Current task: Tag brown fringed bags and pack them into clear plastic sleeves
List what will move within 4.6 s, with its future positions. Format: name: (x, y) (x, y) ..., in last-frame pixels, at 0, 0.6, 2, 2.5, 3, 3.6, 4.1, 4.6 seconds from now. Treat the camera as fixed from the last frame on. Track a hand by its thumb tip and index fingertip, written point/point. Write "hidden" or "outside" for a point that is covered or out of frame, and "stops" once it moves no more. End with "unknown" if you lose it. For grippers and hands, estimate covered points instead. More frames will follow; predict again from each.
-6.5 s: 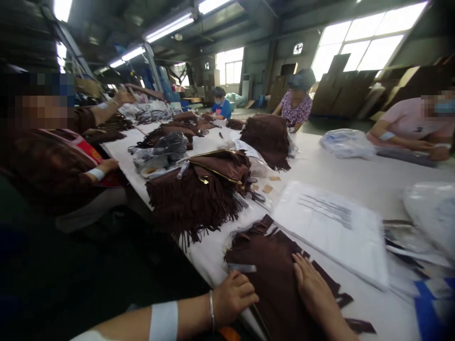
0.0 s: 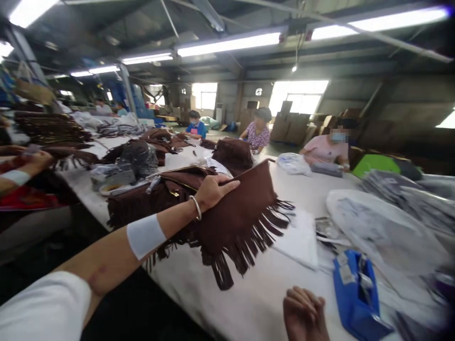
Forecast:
brown fringed bag: (238, 213) (246, 216) (253, 202) (242, 207) (242, 222) (232, 208) (252, 264) (267, 290)
left hand: (240, 183)/(238, 188) (247, 182)/(243, 184) (255, 172)/(250, 178) (244, 178)/(241, 183) (241, 192)/(239, 194) (242, 188)/(240, 190) (267, 243)/(263, 236) (237, 253)/(238, 247)
right hand: (309, 291)/(303, 292) (284, 263)/(273, 269) (263, 265)/(246, 252) outside (285, 236)/(281, 234) (317, 305)/(312, 295) (286, 248)/(285, 246) (311, 294)/(312, 296)

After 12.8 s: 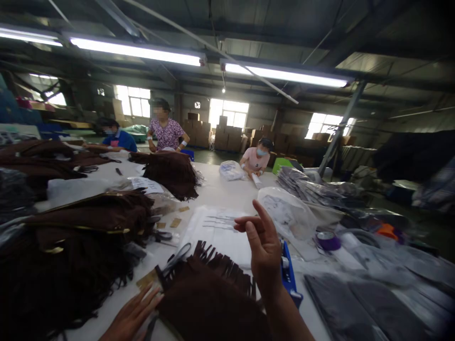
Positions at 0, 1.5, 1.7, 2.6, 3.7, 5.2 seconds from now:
left hand: (139, 327)/(162, 294) (175, 257)/(175, 261) (173, 253)/(176, 258) (172, 285)/(167, 282) unknown
right hand: (252, 225)/(258, 205) (199, 325)/(198, 299) (199, 327)/(197, 300) (198, 328)/(198, 301) (198, 322)/(196, 300) (180, 337)/(182, 304)

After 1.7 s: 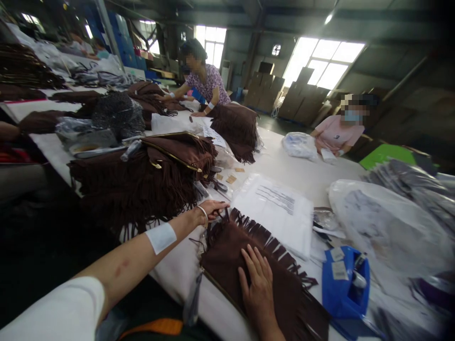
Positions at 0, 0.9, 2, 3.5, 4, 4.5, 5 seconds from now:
left hand: (230, 204)/(229, 209) (223, 228)/(220, 224) unknown
right hand: (241, 271)/(244, 252) (240, 272)/(244, 253) (243, 269)/(245, 252) (227, 270)/(233, 249) (228, 270)/(234, 247) (232, 270)/(233, 250) (206, 250)/(210, 232)

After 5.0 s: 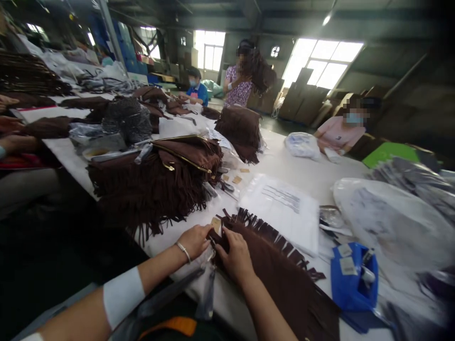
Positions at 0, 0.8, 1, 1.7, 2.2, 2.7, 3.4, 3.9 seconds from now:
brown fringed bag: (270, 279) (270, 279) (270, 279) (269, 276) (262, 248) (259, 246) (255, 292) (256, 278)
tan cardboard tag: (217, 225) (195, 230) (193, 232) (185, 240) stops
left hand: (210, 242)/(213, 233) (201, 219)/(196, 224) (201, 230)/(201, 223) (229, 229)/(226, 232) unknown
right hand: (219, 247)/(221, 230) (225, 237)/(227, 236) (224, 237)/(227, 236) (251, 235)/(250, 222) (237, 244)/(237, 232) (267, 246)/(264, 237) (267, 250)/(261, 245) (275, 240)/(271, 234)

